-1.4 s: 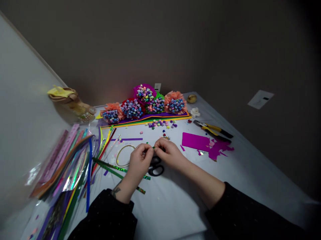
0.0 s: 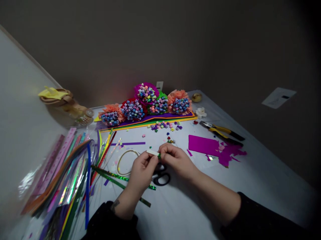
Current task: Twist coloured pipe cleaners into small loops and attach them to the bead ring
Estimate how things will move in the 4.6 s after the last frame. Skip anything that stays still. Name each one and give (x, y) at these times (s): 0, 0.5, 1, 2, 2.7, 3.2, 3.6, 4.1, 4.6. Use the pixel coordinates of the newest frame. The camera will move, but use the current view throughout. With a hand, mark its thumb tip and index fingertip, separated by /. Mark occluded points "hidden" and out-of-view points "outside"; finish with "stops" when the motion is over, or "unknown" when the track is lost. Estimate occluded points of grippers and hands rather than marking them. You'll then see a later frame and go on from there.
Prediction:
green foil paper star strip: (159, 155) (161, 160) (161, 162) (159, 157) stops
right hand: (162, 156)/(164, 160) (163, 161)/(166, 163) (166, 163)/(166, 164) (162, 158)/(163, 161) (161, 158)/(163, 161) stops

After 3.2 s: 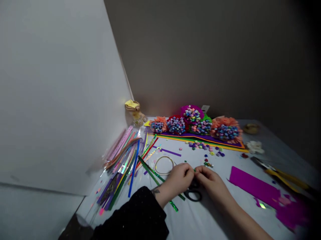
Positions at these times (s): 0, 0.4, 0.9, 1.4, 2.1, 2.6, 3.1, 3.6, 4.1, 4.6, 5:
green foil paper star strip: (195, 173) (195, 172) (195, 173) (195, 170) (193, 166) (196, 168) stops
left hand: (191, 171)/(193, 177) (191, 172)/(194, 178) (191, 172)/(193, 178) (191, 172)/(194, 176) (188, 165)/(189, 169) (193, 169)/(193, 173) (195, 170)/(193, 172) (191, 169)/(194, 171) (189, 168)/(193, 170) (189, 169)/(195, 171) (193, 172)/(199, 165)
right hand: (194, 173)/(197, 178) (195, 174)/(198, 179) (195, 175)/(198, 179) (196, 173)/(199, 177) (201, 171)/(199, 174) (200, 170)/(198, 174) (200, 170)/(199, 174) (199, 171)/(197, 169) (198, 173)/(197, 176) (199, 173)/(197, 175) (199, 171)/(199, 175)

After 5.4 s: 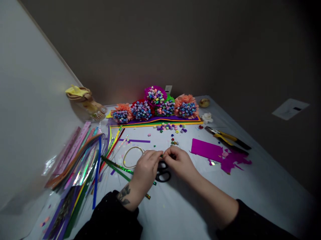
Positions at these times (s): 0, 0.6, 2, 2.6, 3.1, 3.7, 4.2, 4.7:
left hand: (159, 158)/(164, 153) (159, 156)/(160, 159) stops

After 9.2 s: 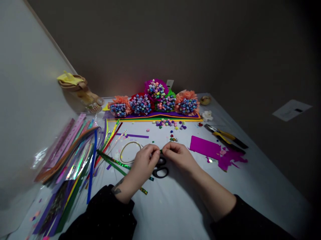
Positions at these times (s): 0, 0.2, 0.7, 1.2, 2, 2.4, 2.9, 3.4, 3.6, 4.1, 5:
left hand: (158, 151)/(160, 154) (158, 151)/(160, 154) (158, 153)/(164, 152) (158, 153)/(164, 151) (157, 150)/(161, 148) stops

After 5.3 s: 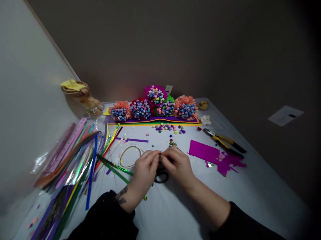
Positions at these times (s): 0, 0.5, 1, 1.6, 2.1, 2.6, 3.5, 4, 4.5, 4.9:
green foil paper star strip: (160, 155) (159, 155) (160, 155) (159, 154) (160, 155) (162, 147) (161, 151) (160, 154) stops
right hand: (164, 156)/(161, 160) (160, 154)/(162, 158) (161, 155)/(162, 158) (164, 155)/(161, 158) (164, 156)/(161, 160) (160, 157)/(161, 159) (167, 143)/(164, 142) (162, 154)/(157, 156) (161, 154)/(161, 159) (160, 155)/(162, 159)

